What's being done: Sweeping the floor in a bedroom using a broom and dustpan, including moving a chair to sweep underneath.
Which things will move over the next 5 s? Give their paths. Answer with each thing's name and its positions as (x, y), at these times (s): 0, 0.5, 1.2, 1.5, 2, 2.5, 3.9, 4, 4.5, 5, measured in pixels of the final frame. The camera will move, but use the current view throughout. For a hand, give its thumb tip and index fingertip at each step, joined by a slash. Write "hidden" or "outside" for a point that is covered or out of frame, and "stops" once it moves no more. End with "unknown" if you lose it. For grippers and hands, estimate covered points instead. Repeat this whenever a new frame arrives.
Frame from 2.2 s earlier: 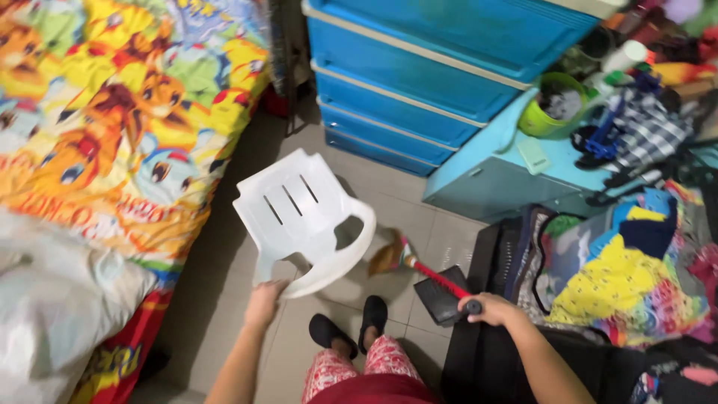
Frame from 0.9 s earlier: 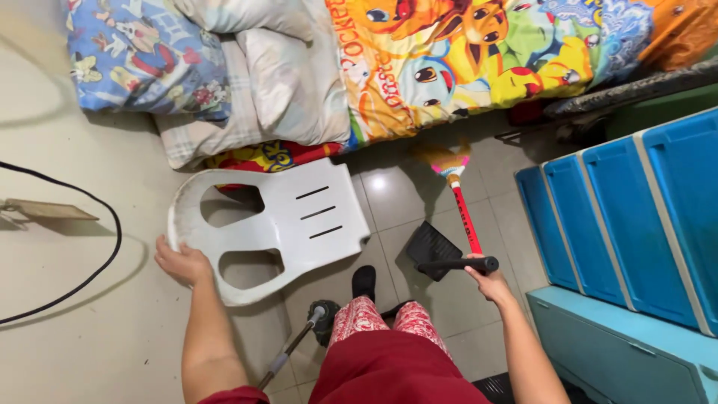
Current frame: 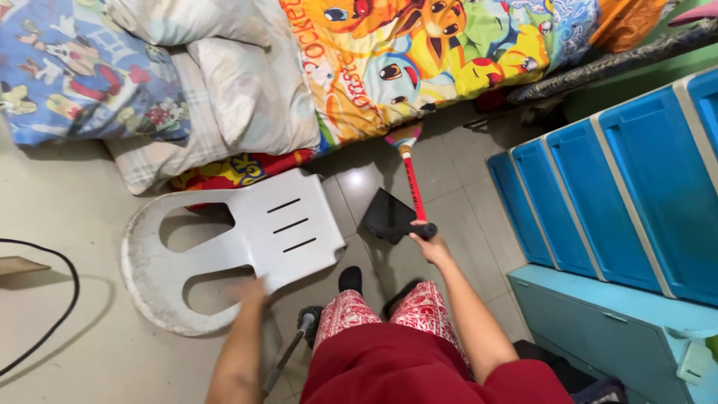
red-handled straw broom: (409, 168) (414, 163) (488, 130) (478, 169) (474, 170) (532, 146) (548, 112) (548, 113) (550, 113) (506, 148)
black long-handled dustpan: (389, 218) (402, 207) (454, 163) (455, 161) (457, 158) (471, 143) (503, 104) (503, 105) (499, 110) (494, 109)
left hand: (281, 287)/(275, 268) (426, 206)/(433, 208) (440, 184)/(446, 188) (441, 179)/(450, 182) (442, 173)/(447, 180) (456, 158)/(458, 166) (484, 101)/(478, 106) (483, 102)/(477, 108) (472, 104)/(467, 110) (471, 106)/(465, 114)
right hand: (410, 234)/(413, 223) (422, 229)/(419, 214) (481, 155)/(484, 143) (497, 204)/(490, 190) (479, 206)/(475, 192) (491, 194)/(493, 195) (510, 119)/(533, 120) (517, 118)/(537, 120) (511, 130)/(528, 128) (487, 170)/(484, 170)

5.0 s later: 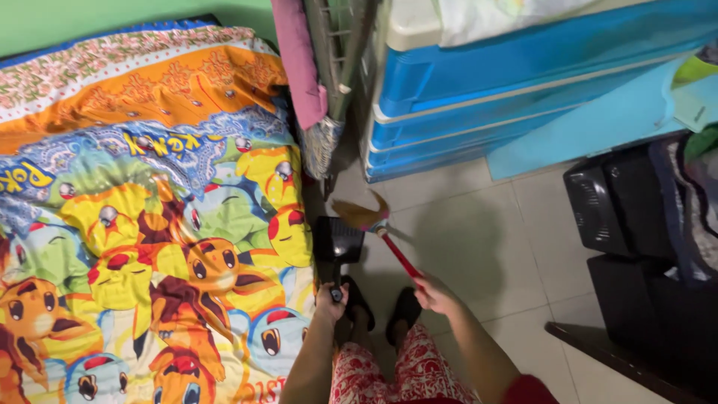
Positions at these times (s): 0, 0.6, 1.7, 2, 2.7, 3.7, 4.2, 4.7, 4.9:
red-handled straw broom: (387, 239) (400, 251) (483, 244) (450, 226) (498, 279) (433, 302) (458, 252) (421, 247) (435, 255)
black long-handled dustpan: (338, 244) (353, 256) (379, 254) (381, 257) (376, 256) (373, 258) (371, 268) (387, 272) (393, 268)
left hand: (333, 277)/(339, 279) (344, 282)/(354, 285) (364, 274)/(369, 276) (364, 275)/(369, 277) (355, 278)/(358, 280) (355, 283)/(360, 286) (358, 307)/(359, 308) (383, 305)/(382, 310) (391, 303)/(392, 307)
right hand: (413, 277)/(410, 271) (431, 290)/(425, 274) (489, 293)/(487, 291) (449, 255)/(449, 262) (484, 308)/(487, 304) (453, 399)/(449, 367) (465, 295)/(466, 297) (441, 293)/(436, 273) (478, 299)/(464, 280)

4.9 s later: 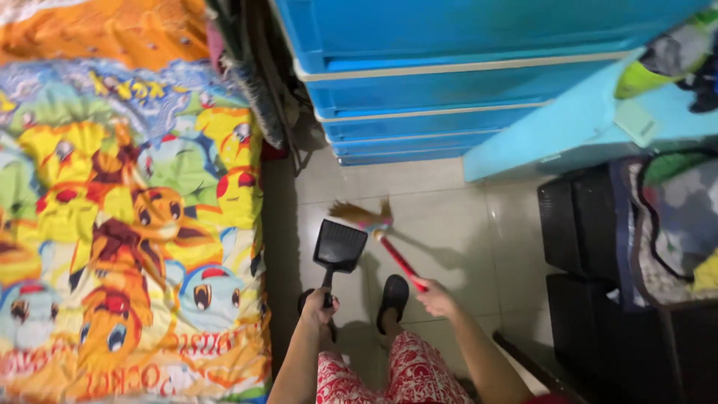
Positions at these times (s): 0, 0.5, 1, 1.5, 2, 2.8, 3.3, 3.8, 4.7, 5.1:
red-handled straw broom: (385, 242) (374, 232) (380, 238) (368, 215) (326, 196) (333, 226) (309, 198) (344, 238) (377, 243) (387, 262)
black long-handled dustpan: (339, 248) (341, 260) (328, 263) (323, 266) (303, 260) (290, 262) (309, 263) (318, 278) (333, 304) (356, 305)
left hand: (330, 282)/(330, 287) (335, 302)/(338, 304) (330, 299)/(331, 301) (324, 300)/(327, 304) (307, 304)/(310, 307) (301, 301)/(303, 302) (333, 308)/(335, 307) (342, 316)/(347, 317) (358, 351)/(361, 352) (365, 344)/(367, 347)
right hand: (418, 293)/(409, 272) (407, 258)/(392, 248) (407, 278)/(404, 264) (397, 264)/(389, 243) (356, 233)/(356, 222) (359, 256)/(350, 245) (345, 220)/(338, 210) (390, 234)/(374, 235) (440, 260)/(427, 250) (430, 297)/(414, 281)

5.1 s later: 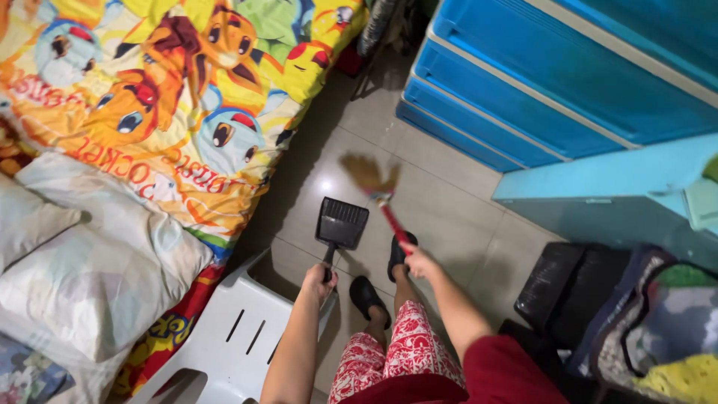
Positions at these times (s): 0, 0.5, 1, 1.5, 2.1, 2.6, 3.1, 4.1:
red-handled straw broom: (387, 211) (421, 208) (464, 247) (540, 284) (535, 276) (543, 278) (541, 315) (491, 294)
black long-handled dustpan: (341, 226) (342, 220) (397, 208) (488, 238) (514, 239) (520, 240) (513, 241) (494, 247)
left hand: (328, 261)/(328, 265) (324, 261)/(324, 265) (358, 254)/(358, 253) (449, 262)/(448, 262) (485, 254)/(481, 254) (493, 250)/(489, 250) (474, 247)/(471, 249) (461, 243)/(456, 242)
right hand: (405, 261)/(399, 241) (428, 261)/(429, 240) (467, 326)/(468, 308) (526, 307)/(529, 302) (515, 321)/(520, 299) (520, 316)/(528, 300) (508, 352)/(514, 342) (460, 337)/(471, 325)

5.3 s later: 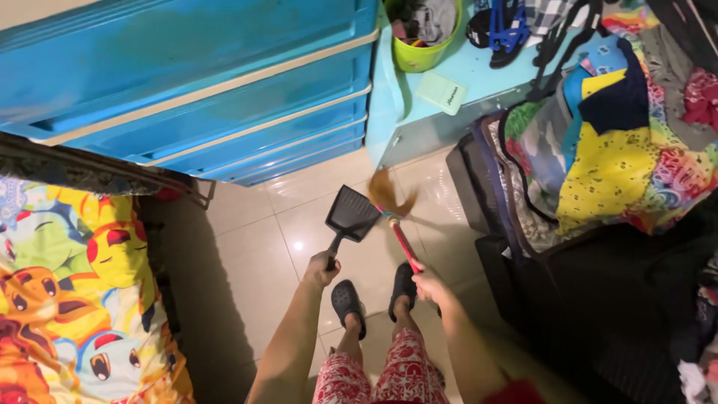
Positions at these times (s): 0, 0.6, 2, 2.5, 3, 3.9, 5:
red-handled straw broom: (396, 228) (359, 193) (344, 205) (340, 206) (362, 223) (409, 269) (448, 255)
black long-handled dustpan: (352, 215) (321, 238) (327, 238) (332, 235) (342, 235) (377, 254) (356, 273)
left hand: (333, 249)/(332, 251) (304, 288)/(304, 288) (313, 285)/(314, 286) (315, 284)/(315, 286) (320, 281)/(321, 282) (359, 282)/(356, 280) (333, 300)/(331, 302)
right hand: (412, 277)/(410, 260) (370, 228)/(369, 228) (351, 224)/(347, 226) (339, 233)/(339, 238) (369, 260)/(367, 261) (434, 309)/(428, 292) (439, 290)/(449, 279)

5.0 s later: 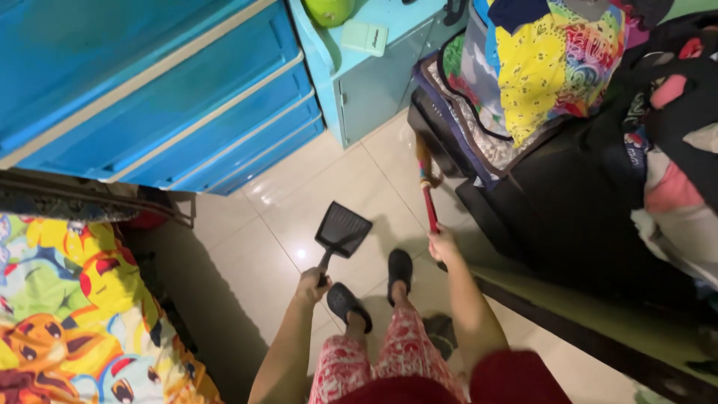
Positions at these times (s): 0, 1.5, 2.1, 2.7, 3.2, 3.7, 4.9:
red-handled straw broom: (427, 196) (433, 233) (400, 239) (395, 222) (344, 173) (346, 225) (396, 232)
black long-handled dustpan: (342, 232) (374, 231) (366, 222) (356, 220) (334, 239) (316, 259) (303, 310)
left hand: (326, 263)/(326, 265) (351, 254)/(349, 257) (350, 245)/(348, 249) (350, 253)/(349, 255) (337, 300)/(335, 298) (322, 321)/(322, 320) (308, 366)/(308, 365)
right hand: (427, 231)/(435, 219) (417, 260)/(418, 254) (411, 281)/(406, 266) (415, 262)/(411, 241) (373, 208)/(365, 190) (402, 243)/(384, 229) (424, 271)/(426, 272)

